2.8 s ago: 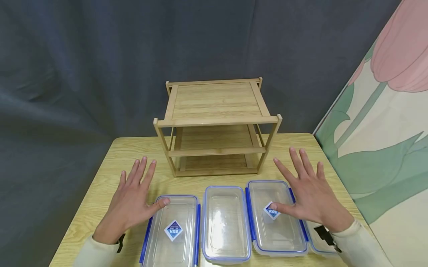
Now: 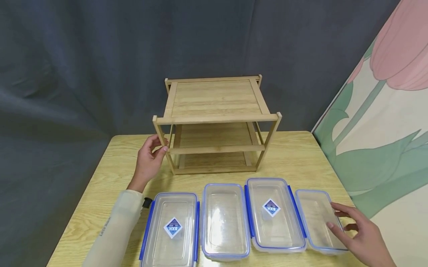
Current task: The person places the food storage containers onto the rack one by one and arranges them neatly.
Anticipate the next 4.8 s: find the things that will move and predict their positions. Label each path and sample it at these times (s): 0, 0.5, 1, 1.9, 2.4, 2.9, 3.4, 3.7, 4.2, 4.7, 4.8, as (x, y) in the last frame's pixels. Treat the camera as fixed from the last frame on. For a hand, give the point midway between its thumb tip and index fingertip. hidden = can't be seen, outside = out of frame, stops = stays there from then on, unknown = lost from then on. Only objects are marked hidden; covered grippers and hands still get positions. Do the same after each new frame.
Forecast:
small clear container with light blue rim: (320, 220) (320, 220) (320, 220) (320, 219) (322, 216) (323, 208) (324, 198) (322, 190) (317, 175) (317, 158) (313, 154)
right hand: (334, 213) (340, 219) (340, 223) (341, 223) (347, 220) (349, 214) (353, 206) (351, 198) (349, 183) (350, 165) (348, 161)

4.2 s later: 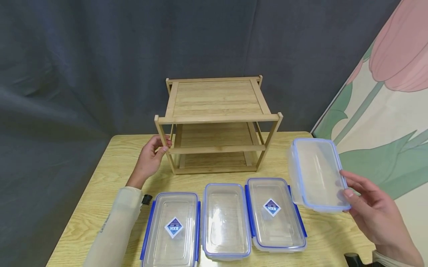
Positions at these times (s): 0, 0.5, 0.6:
small clear container with light blue rim: (319, 174) (319, 157) (316, 153)
right hand: (348, 182) (350, 165) (348, 161)

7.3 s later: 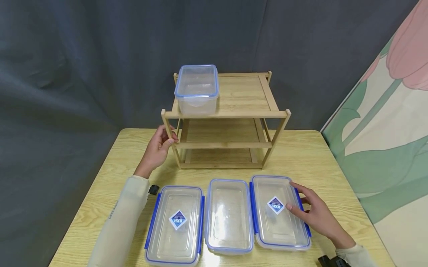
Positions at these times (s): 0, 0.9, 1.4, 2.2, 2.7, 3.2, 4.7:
large labeled container with dark blue clips: (280, 212) (280, 211) (281, 212) (283, 208) (285, 206) (286, 202) (290, 179)
right hand: (293, 193) (292, 195) (293, 193) (297, 189) (300, 186) (301, 181) (311, 156)

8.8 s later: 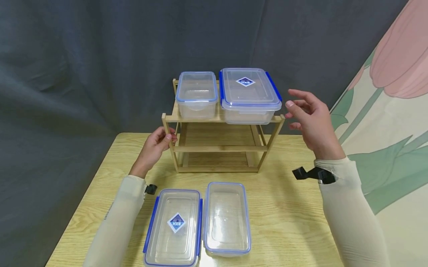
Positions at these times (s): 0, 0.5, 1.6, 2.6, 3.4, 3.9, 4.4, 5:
right hand: (291, 97) (292, 125) (266, 166) (251, 205) (254, 232) (254, 231) (255, 226) (256, 221)

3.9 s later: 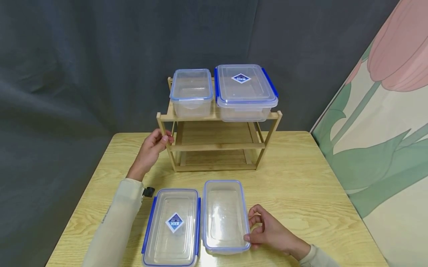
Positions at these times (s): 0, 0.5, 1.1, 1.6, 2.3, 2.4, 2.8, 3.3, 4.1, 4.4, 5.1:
long clear container with light blue rim: (225, 216) (226, 214) (227, 211) (228, 208) (226, 194) (225, 192) (220, 183) (213, 170) (204, 159) (202, 152) (200, 146)
right hand: (252, 229) (253, 224) (254, 219) (256, 216) (255, 204) (255, 202) (250, 193) (242, 181) (231, 169) (229, 162) (227, 149)

